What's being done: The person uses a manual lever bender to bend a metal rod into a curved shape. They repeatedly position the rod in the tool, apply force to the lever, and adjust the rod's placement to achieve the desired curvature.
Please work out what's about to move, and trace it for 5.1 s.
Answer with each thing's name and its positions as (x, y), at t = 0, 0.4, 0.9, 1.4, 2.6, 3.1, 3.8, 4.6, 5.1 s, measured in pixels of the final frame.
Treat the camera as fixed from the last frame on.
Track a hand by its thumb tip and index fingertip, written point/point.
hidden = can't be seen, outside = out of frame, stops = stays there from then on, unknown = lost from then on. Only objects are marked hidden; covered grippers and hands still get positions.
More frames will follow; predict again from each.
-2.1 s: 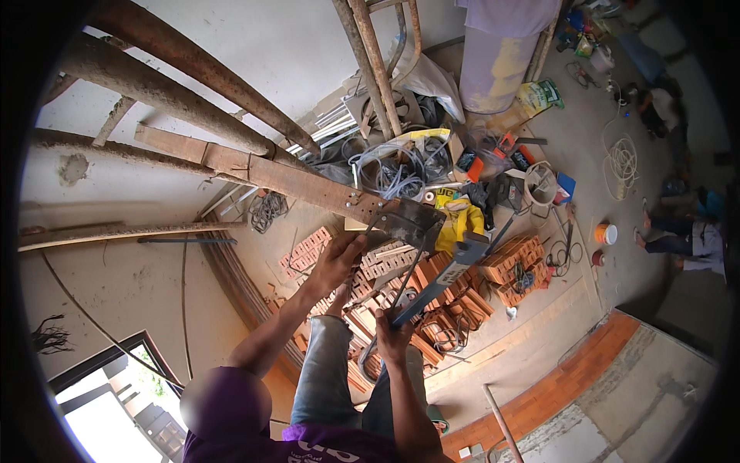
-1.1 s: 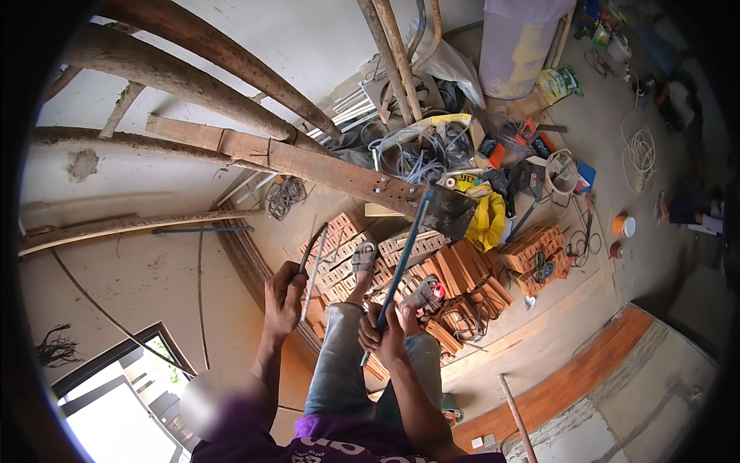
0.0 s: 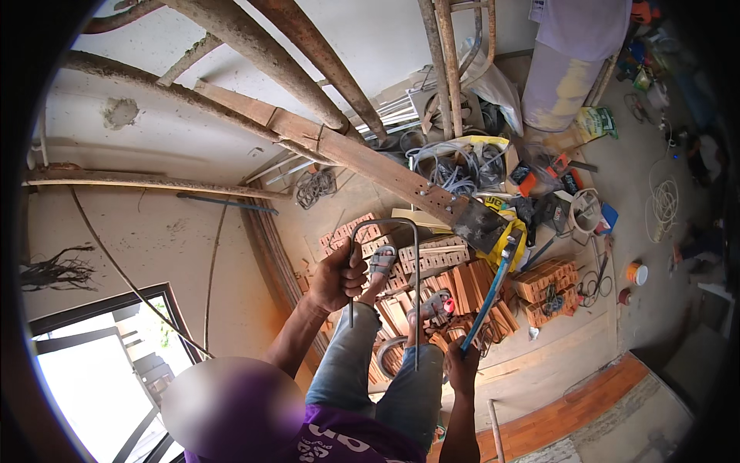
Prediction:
bent steel rod: (385, 260) (424, 270) (455, 240) (463, 239) (456, 232) stops
blue bending lever: (490, 294) (490, 315) (554, 232) (565, 222) (568, 217) (559, 214) (560, 232) (532, 208) (538, 203)
left hand: (344, 238)/(350, 262) (380, 245)/(387, 271) (394, 229)/(416, 256) (411, 236)/(439, 244) (406, 212)/(416, 224) (409, 203)/(417, 217) stops
right hand: (450, 342)/(453, 353) (444, 363)/(449, 364) (527, 291)/(529, 292) (538, 267)/(536, 269) (530, 264)/(530, 264) (533, 262)/(531, 265) (580, 253)/(587, 254) (556, 196)/(560, 170) (555, 198)/(560, 174)

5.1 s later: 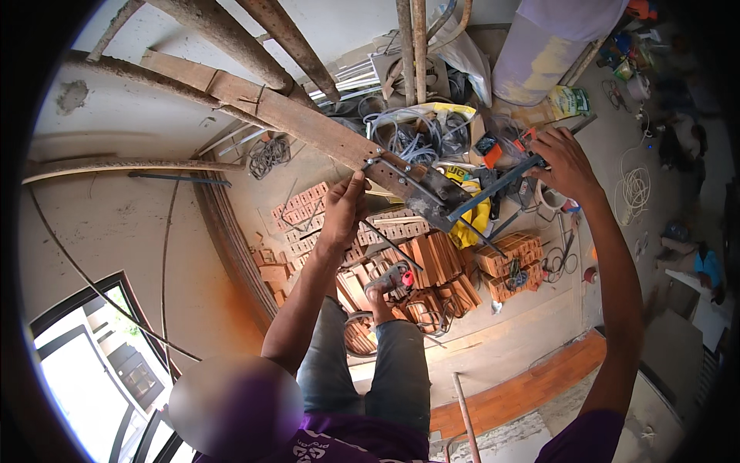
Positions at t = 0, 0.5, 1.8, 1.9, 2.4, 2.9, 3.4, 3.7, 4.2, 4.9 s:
bent steel rod: (410, 208) (409, 211) (395, 209) (400, 208) (399, 211) (399, 212) (395, 212) stops
blue bending lever: (509, 177) (507, 180) (505, 204) (514, 210) (524, 199) (517, 204) (514, 222) (497, 254) (462, 282) (474, 269)
left hand: (358, 173)/(365, 188) (348, 178)/(362, 182) stops
right hand: (530, 173)/(537, 148) (530, 177)/(540, 147) (553, 191)/(565, 170) (553, 209)/(565, 191) (557, 199)/(572, 182) (557, 206)/(571, 189) (557, 229)/(568, 214) (531, 274)/(545, 277) (485, 308)/(496, 318) (504, 290)/(516, 303)

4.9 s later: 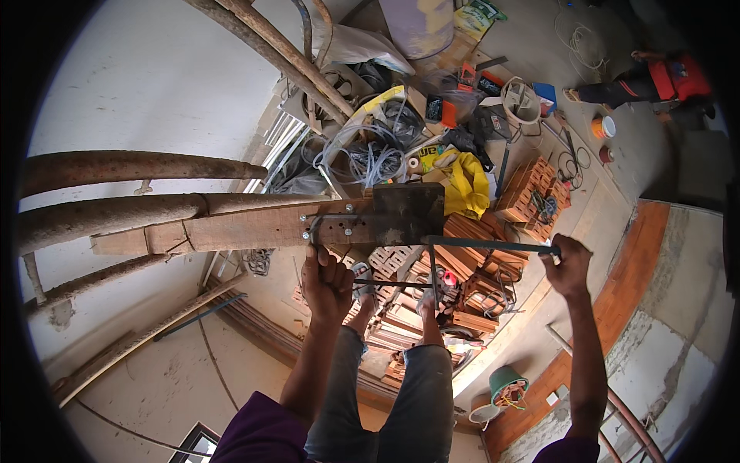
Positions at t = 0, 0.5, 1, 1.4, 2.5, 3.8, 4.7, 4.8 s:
blue bending lever: (497, 245) (497, 256) (489, 266) (498, 253) (499, 256) (499, 257) (502, 296) (500, 280)
left hand: (307, 250)/(322, 261) (304, 248)/(323, 260) (302, 249)/(319, 262) (308, 250)/(321, 262) (308, 244)/(320, 257) (305, 243)/(321, 256) (306, 242)/(319, 245) (307, 241)/(323, 234)
right hand: (541, 247)/(561, 250) (529, 276)/(544, 282) (520, 285)/(535, 285) (533, 263)/(550, 261) (529, 280)/(547, 285) (529, 282)/(545, 282) (461, 340)/(462, 346) (459, 323)/(455, 326)

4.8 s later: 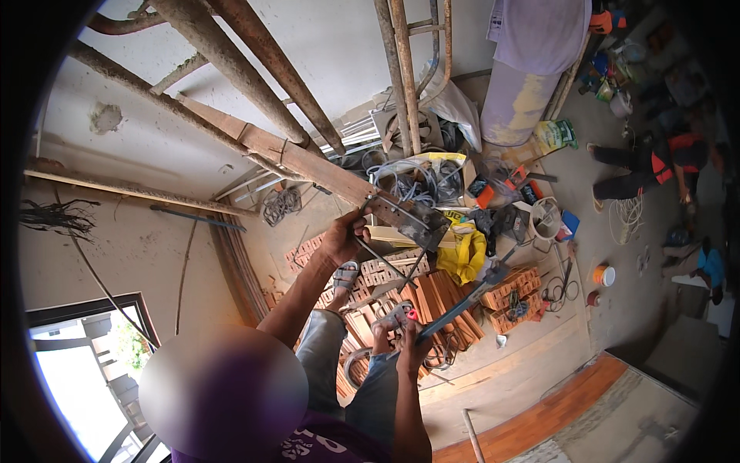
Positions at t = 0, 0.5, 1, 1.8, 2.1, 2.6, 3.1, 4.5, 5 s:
bent steel rod: (393, 237) (394, 238) (401, 228) (413, 245) (412, 244) (410, 243) (404, 241) (417, 252) (418, 262)
blue bending lever: (454, 310) (472, 278) (525, 281) (510, 245) (498, 223) (499, 223) (499, 219) (465, 324) (464, 335)
left hand: (357, 208)/(370, 210) (355, 206)/(369, 208) (356, 183)/(364, 193) (371, 241)/(391, 248) (374, 245)/(384, 245) (369, 241)/(380, 241) (361, 241)/(371, 240) (435, 322)/(445, 297) (440, 313)/(445, 295)
right hand: (412, 323)/(407, 326) (418, 288)/(414, 292) (442, 286)/(437, 288) (472, 259)/(464, 273) (467, 249)/(462, 261) (469, 247)/(461, 261) (464, 244)/(457, 257) (441, 341)/(436, 356) (442, 356)/(436, 369)

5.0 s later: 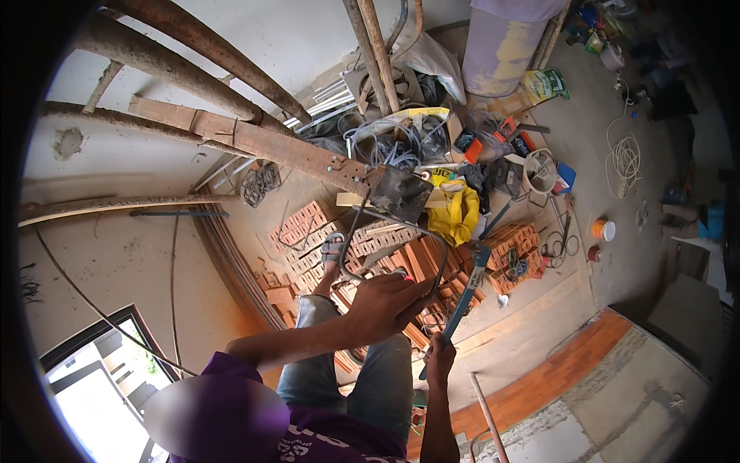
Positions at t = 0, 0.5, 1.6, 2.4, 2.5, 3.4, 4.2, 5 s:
bent steel rod: (393, 241) (376, 239) (384, 236) (382, 236) (382, 237) hidden (373, 230) (372, 228)
blue bending lever: (460, 308) (496, 304) (483, 234) (483, 227) (477, 236) (444, 261) (450, 267) (449, 277)
left hand: (424, 299)/(429, 277) (335, 188)/(361, 194) (357, 184)/(377, 196) (353, 189)/(356, 219) (352, 197)/(356, 219) unknown
right hand: (438, 332)/(433, 346) (476, 327)/(471, 341) (513, 258)/(527, 263) (520, 238)/(531, 232) (509, 254)/(520, 251) (459, 295)/(468, 303) (476, 303)/(480, 306) (482, 328)/(488, 342)

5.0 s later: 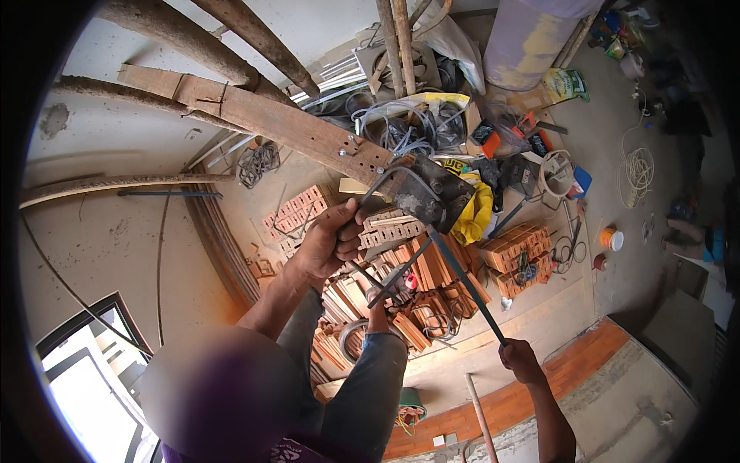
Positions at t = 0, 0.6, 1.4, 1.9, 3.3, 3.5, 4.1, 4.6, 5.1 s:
bent steel rod: (391, 229) (388, 232) (394, 232) (369, 218) (397, 204) (396, 203) (403, 201) stops
blue bending lever: (469, 287) (448, 298) (488, 301) (491, 346) (484, 342) (493, 341) (514, 296) (529, 291) (527, 301)
left hand: (349, 200)/(357, 220) (346, 204)/(354, 224) (358, 200)/(367, 219) (304, 187)/(312, 224) (357, 215)/(380, 247) (363, 217)/(386, 233) (340, 215)/(367, 228) (332, 215)/(360, 235) (327, 220)/(363, 213)
right hand: (503, 347)/(506, 361) (463, 362)/(462, 375) (492, 349)/(496, 360) (467, 390)/(453, 397) (453, 384)/(439, 390) (466, 388)/(447, 379) (505, 334)/(493, 349) (521, 325)/(510, 340) (524, 335)/(509, 351)

